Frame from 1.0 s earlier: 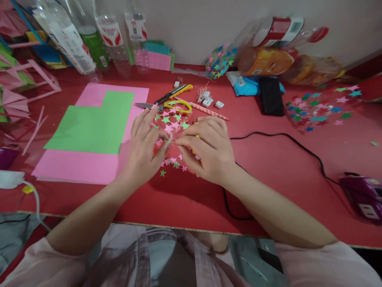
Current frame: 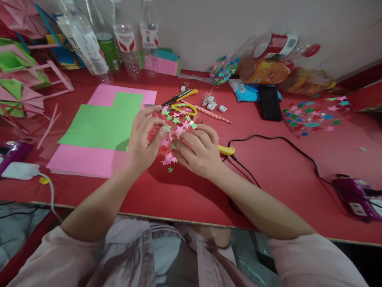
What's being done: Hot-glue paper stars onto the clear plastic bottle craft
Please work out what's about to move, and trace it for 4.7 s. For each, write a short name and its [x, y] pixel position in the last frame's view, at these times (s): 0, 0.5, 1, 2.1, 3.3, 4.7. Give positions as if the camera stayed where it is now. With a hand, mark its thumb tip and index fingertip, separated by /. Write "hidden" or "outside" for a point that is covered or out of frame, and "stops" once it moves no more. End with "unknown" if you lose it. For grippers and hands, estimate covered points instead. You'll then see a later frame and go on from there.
clear plastic bottle craft with stars: [178, 128] [178, 129] [178, 132] [183, 137] [182, 132] [182, 132]
yellow hot glue gun: [211, 145] [211, 145] [211, 145] [211, 145] [211, 145] [212, 163]
green paper star: [173, 147] [174, 145] [173, 144] [173, 147] [163, 145] hidden
green paper star: [170, 169] [170, 169] [170, 169] hidden [188, 163] [169, 136]
left hand: [166, 127]/[165, 128] [165, 126]/[164, 127] [164, 127]/[165, 129] [168, 133]/[168, 135] [187, 165]/[186, 173] [165, 139]/[167, 147]
right hand: [175, 146]/[174, 144] [175, 146]/[174, 143] [198, 152]/[194, 151] [169, 169]/[173, 171] [194, 165]/[192, 166] [195, 170]/[205, 170]

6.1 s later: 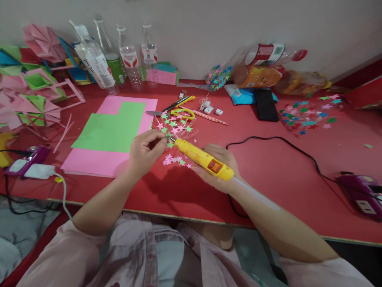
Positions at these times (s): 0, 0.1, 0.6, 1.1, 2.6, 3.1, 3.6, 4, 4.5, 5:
yellow hot glue gun: [204, 159] [204, 159] [223, 131] [203, 144] [202, 140] stops
green paper star: [168, 138] [168, 138] [169, 139] [175, 144] [188, 149] [187, 150] [186, 149] [185, 147] [184, 147] [181, 150]
left hand: [164, 139]/[165, 147] [164, 139]/[165, 147] [164, 141]/[165, 148] [171, 147]/[171, 154] [185, 150]/[187, 142] [183, 151]/[185, 145] [184, 151]/[185, 147] [181, 150]/[184, 148] [181, 147]/[183, 148] [177, 149]/[178, 151]
right hand: [190, 164]/[201, 167] [190, 164]/[201, 167] [215, 138]/[219, 138] [210, 147]/[208, 143] [192, 147]/[192, 150] [190, 148]/[190, 150] [190, 147]/[188, 149] [189, 145]/[188, 148] [190, 145]/[187, 146] [188, 139]/[188, 132]

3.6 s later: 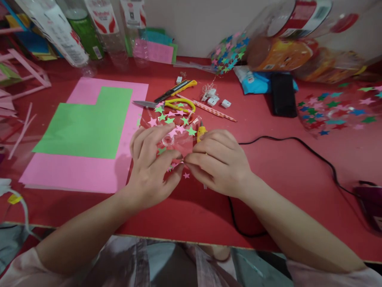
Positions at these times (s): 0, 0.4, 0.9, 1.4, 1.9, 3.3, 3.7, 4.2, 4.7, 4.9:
green paper star: [182, 161] [180, 160] [179, 160] [175, 162] hidden [171, 158] hidden hidden hidden hidden
left hand: [179, 163]/[180, 158] [176, 161]/[179, 160] [175, 159]/[178, 160] [169, 161]/[171, 163] [173, 156]/[170, 161] [150, 140]/[155, 118] [156, 140]/[162, 120] [160, 143]/[166, 126] [146, 136]/[155, 118] [143, 132]/[151, 114]
right hand: [187, 162]/[185, 162] [186, 159]/[184, 161] [187, 158]/[184, 160] [185, 148]/[185, 137] [186, 149]/[184, 144] [178, 165]/[179, 164] [171, 159]/[168, 159] [170, 160]/[166, 159] [199, 136]/[193, 121] [194, 139]/[188, 125]

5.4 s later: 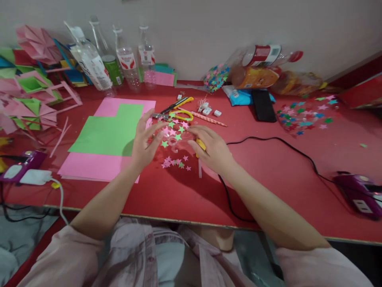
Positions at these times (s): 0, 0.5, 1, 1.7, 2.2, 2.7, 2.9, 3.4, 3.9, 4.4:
yellow hot glue gun: [202, 144] [202, 144] [202, 144] [202, 144] [202, 144] [202, 144] [202, 144] [206, 147] [220, 137] [205, 162]
green paper star: [181, 165] [181, 165] [181, 164] [182, 162] [183, 159] [187, 164] [186, 161] [168, 141] stops
left hand: [163, 132]/[168, 125] [162, 133]/[166, 132] [166, 146]/[165, 150] [179, 158]/[176, 164] [181, 158]/[183, 168] [183, 164]/[186, 170] [184, 162]/[184, 168] [168, 143]/[167, 147] [165, 141]/[167, 143] [166, 143]/[167, 146]
right hand: [189, 141]/[185, 131] [193, 149]/[192, 147] [183, 166]/[188, 169] [185, 163]/[186, 165] [191, 164]/[181, 153] [189, 160]/[192, 166] [195, 157]/[192, 161] [214, 156]/[212, 148] [209, 148]/[215, 146] [194, 169]/[202, 168]

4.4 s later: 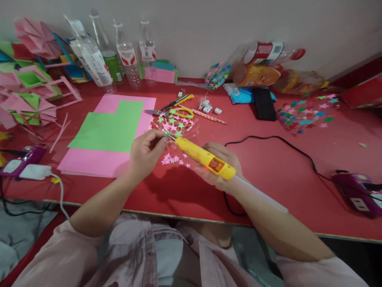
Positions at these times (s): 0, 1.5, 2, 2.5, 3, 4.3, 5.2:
yellow hot glue gun: [205, 158] [205, 157] [217, 151] [209, 143] stops
green paper star: [167, 136] [167, 136] [172, 137] [179, 146] [186, 156] [186, 149] [180, 149]
left hand: [166, 139]/[167, 142] [166, 138]/[168, 143] [168, 143]/[172, 145] [177, 147]/[175, 153] [185, 157]/[180, 162] [172, 154]/[176, 144] [172, 154]/[178, 151]
right hand: [194, 165]/[201, 164] [194, 163]/[205, 167] [205, 153]/[211, 152] [220, 150]/[215, 144] [190, 163]/[188, 165] [190, 150]/[190, 153] [185, 149]/[183, 152]

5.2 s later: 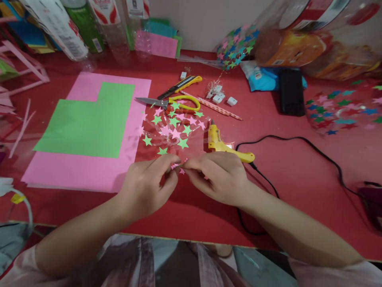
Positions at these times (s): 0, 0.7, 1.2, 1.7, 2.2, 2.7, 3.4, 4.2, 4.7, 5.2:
clear plastic bottle craft with stars: [171, 131] [171, 131] [171, 131] [171, 131] [171, 131] [175, 131] [175, 133] [175, 139] [173, 130] [174, 133]
green paper star: [181, 165] [179, 162] [176, 159] [175, 154] [174, 150] [172, 151] [168, 154] [163, 159] hidden hidden
left hand: [171, 168]/[178, 163] [175, 166]/[177, 166] [175, 160]/[175, 161] [174, 154]/[173, 158] [171, 152]/[172, 156] [171, 153]/[169, 156] [161, 159]/[170, 153] [154, 130]/[156, 122] [155, 125]/[147, 106] [159, 130]/[149, 112]
right hand: [189, 164]/[186, 169] [186, 162]/[184, 164] [191, 161]/[186, 160] [191, 166]/[188, 167] [192, 172]/[187, 171] [192, 170]/[188, 169] [173, 166]/[173, 155] [174, 174]/[171, 167] [162, 161]/[160, 153] [166, 158]/[167, 153]

